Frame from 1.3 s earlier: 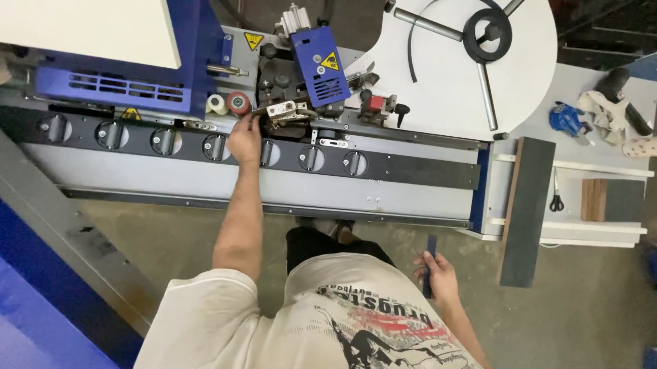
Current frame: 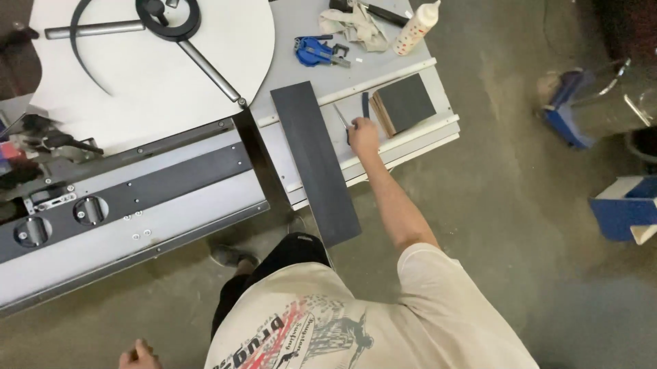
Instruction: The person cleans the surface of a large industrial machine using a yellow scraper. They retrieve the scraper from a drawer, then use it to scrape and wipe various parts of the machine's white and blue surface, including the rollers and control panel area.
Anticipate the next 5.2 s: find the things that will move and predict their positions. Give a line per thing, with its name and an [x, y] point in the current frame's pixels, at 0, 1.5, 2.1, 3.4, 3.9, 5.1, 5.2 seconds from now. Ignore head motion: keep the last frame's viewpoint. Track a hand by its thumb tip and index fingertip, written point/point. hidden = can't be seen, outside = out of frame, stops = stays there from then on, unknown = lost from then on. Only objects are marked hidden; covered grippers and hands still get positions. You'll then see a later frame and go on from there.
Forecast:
black-handled scissors: [345, 123] outside hidden hidden hidden hidden hidden
left hand: [138, 341]/[145, 347] outside outside stops
right hand: [352, 126]/[353, 123] [24, 221]/outside outside outside outside outside outside

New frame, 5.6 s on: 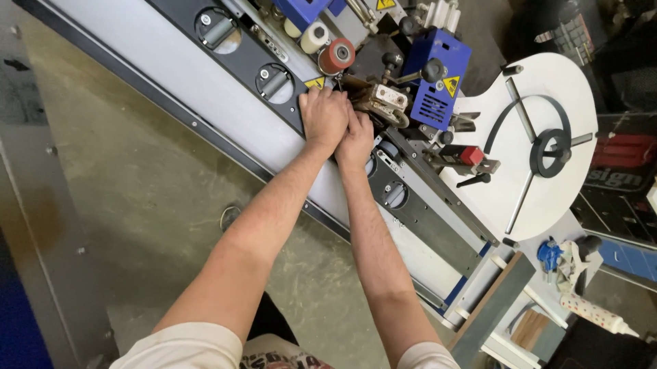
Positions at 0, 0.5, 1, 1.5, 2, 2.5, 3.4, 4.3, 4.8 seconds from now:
left hand: [347, 93]/[340, 106] [346, 91]/[339, 104] [347, 91]/[339, 105] [347, 93]/[339, 106] [347, 92]/[339, 106] [345, 92]/[337, 106] [344, 91]/[337, 104] [334, 73]/[331, 70] [335, 68]/[333, 69]
right hand: [346, 119]/[345, 103] [346, 117]/[343, 105] [347, 117]/[347, 100] [345, 118]/[346, 102] [347, 115]/[345, 107] [345, 119]/[346, 101] [345, 116]/[345, 98] [374, 256]/[377, 246] [374, 258]/[377, 246]

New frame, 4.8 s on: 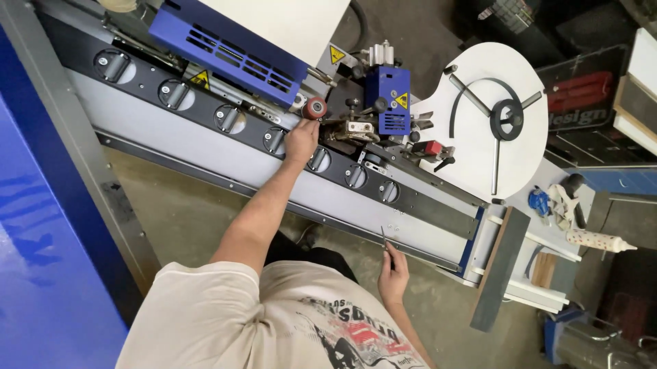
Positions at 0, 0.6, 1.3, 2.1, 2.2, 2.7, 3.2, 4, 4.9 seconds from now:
black-handled scissors: [388, 248] [372, 238] [331, 190] [314, 194] [318, 197] [382, 281] [458, 351] [500, 245] [532, 257]
left hand: [319, 124]/[318, 125] [317, 120]/[318, 120] [316, 145]/[315, 143] [314, 117]/[314, 119] [318, 119]/[319, 117] [305, 116]/[301, 117] [442, 321]/[438, 318] [494, 245]/[491, 241] [623, 268]/[619, 268]
right hand: [387, 252]/[387, 243] [372, 243]/[372, 233] [333, 190]/[327, 191] [318, 186]/[311, 188] [323, 191]/[315, 191] [384, 279]/[381, 274] [459, 349]/[455, 343] outside [625, 232]/[623, 238]

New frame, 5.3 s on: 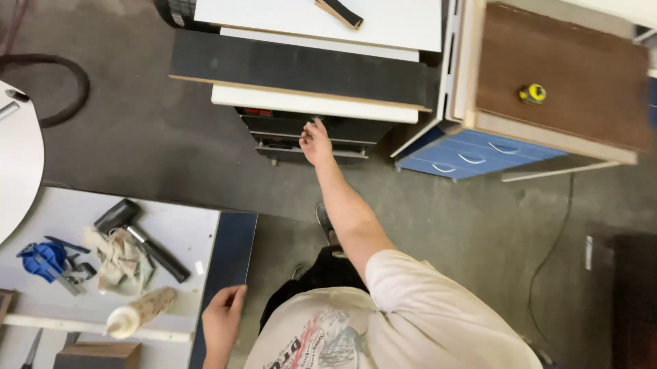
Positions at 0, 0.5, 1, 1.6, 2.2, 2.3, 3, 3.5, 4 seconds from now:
yellow scraper: hidden [364, 129] [367, 129] [361, 124] outside outside outside outside outside
black tool drawer with grey liner: [313, 119] [309, 162] [318, 171] [316, 171] [316, 171] [316, 171] hidden hidden hidden
left hand: [242, 290]/[245, 291] [299, 194]/[295, 182] [306, 205]/[298, 183] [308, 284]/[289, 269] outside outside outside outside outside
right hand: [308, 124]/[316, 120] [308, 163]/[313, 171] [361, 133]/[372, 137] [353, 128]/[362, 122] outside outside outside outside outside

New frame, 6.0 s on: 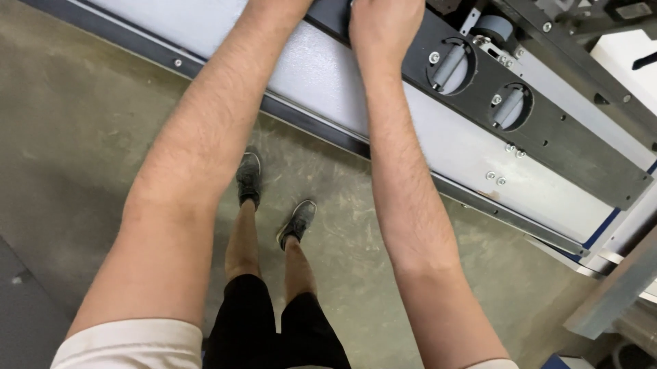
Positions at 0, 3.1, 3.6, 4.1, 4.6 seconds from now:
yellow scraper: hidden hidden hidden outside [409, 67]

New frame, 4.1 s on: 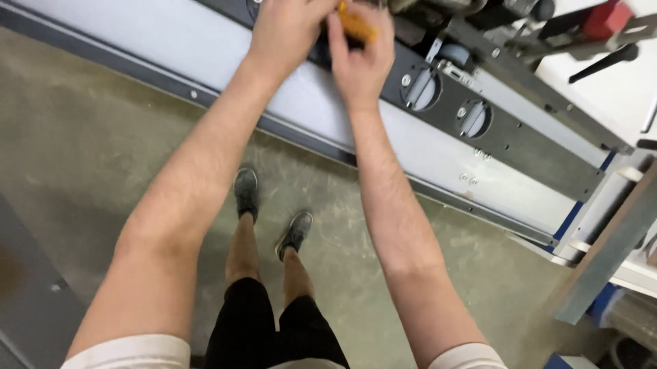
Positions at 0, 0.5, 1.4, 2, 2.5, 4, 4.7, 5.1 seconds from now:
yellow scraper: [358, 26] [393, 89] [410, 102] outside outside outside outside outside
left hand: [321, 15]/[330, 12] outside [289, 131]/[270, 121] outside [353, 5]/outside [356, 6]/outside [356, 16]/[353, 9] [356, 14]/[353, 7]
right hand: [338, 18]/[355, 15] [386, 86]/[397, 72] [392, 96]/[384, 84] outside outside outside outside outside

